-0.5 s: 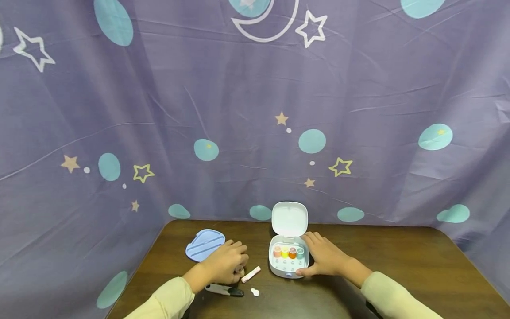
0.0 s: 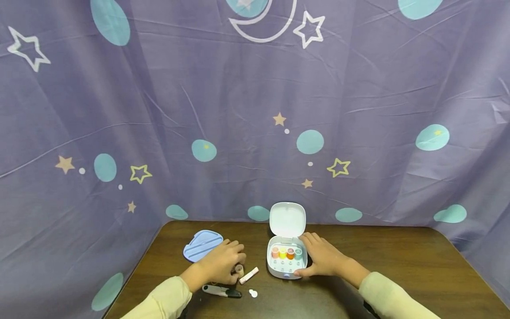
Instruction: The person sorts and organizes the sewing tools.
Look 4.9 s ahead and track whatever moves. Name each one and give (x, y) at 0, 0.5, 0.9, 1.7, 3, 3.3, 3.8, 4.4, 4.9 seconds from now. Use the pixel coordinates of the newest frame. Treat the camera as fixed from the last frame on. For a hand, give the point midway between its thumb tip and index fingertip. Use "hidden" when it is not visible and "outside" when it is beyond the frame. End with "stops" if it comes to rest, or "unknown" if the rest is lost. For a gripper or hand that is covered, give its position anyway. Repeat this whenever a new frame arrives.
beige thread spool: (239, 270) (242, 270) (245, 267) (282, 249) (296, 260) (297, 260) hidden hidden hidden
left hand: (231, 270) (232, 269) (236, 266) (276, 248) (293, 258) stops

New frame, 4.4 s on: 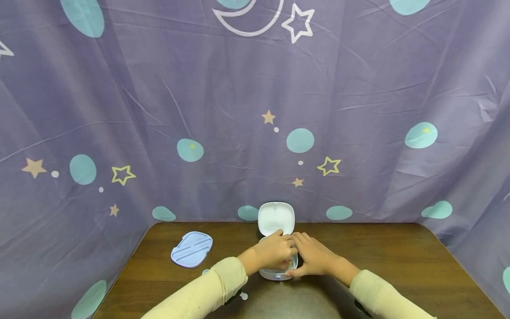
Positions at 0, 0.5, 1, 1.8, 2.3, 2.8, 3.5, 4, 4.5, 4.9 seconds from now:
gray thread spool: hidden hidden hidden hidden (220, 266) (222, 266) (225, 266) (225, 266) (226, 264) (231, 258)
left hand: (286, 259) (285, 259) (264, 237) (220, 258) (216, 263) (217, 262) (218, 266) (218, 266) (219, 264) (225, 257)

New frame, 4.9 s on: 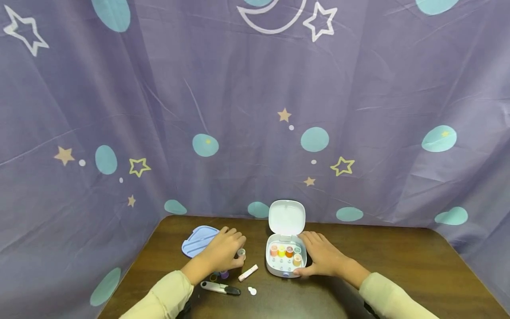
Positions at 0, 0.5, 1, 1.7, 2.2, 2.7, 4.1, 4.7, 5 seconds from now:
gray thread spool: (241, 253) (267, 248) (283, 247) hidden hidden hidden hidden hidden (289, 259)
left hand: (235, 252) (262, 247) (280, 244) (289, 252) (288, 256) (288, 256) (287, 256) (286, 256) (282, 251)

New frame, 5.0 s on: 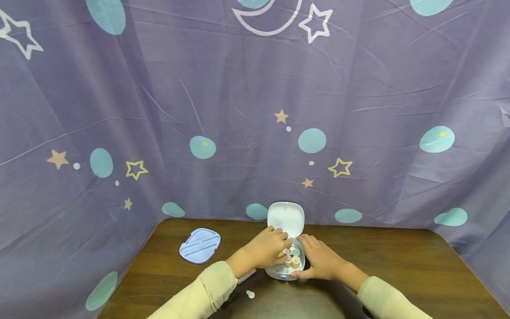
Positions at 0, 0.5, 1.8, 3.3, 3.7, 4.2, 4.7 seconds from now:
purple thread spool: hidden (222, 275) (222, 274) (225, 271) (226, 271) (226, 270) (231, 265)
left hand: (280, 253) (253, 235) (217, 271) (217, 271) (217, 271) (217, 270) (223, 265)

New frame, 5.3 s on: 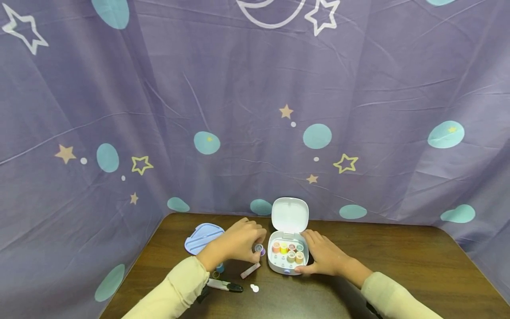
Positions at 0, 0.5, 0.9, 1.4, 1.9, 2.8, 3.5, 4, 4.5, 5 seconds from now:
purple thread spool: (260, 250) (278, 245) (283, 245) (284, 246) (285, 249) (285, 254) stops
left hand: (251, 249) (272, 243) (279, 242) (279, 245) (280, 248) (280, 255) (281, 256) (280, 255) (280, 255) (279, 250)

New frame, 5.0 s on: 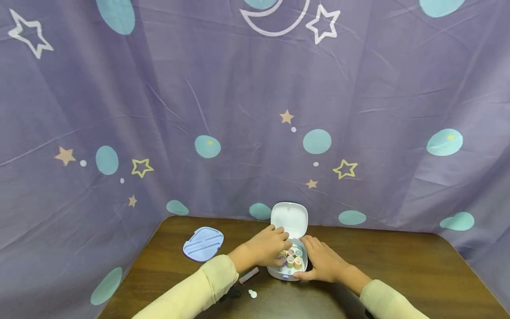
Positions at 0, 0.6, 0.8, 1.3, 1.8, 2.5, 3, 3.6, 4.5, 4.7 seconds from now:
blue thread spool: hidden (217, 274) (217, 274) (217, 274) (216, 272) (217, 271) (218, 271) (219, 271) (226, 266) (233, 260)
left hand: (278, 254) (252, 245) (244, 248) (226, 261) (212, 269) (211, 269) (211, 270) (211, 270) (219, 265) (226, 259)

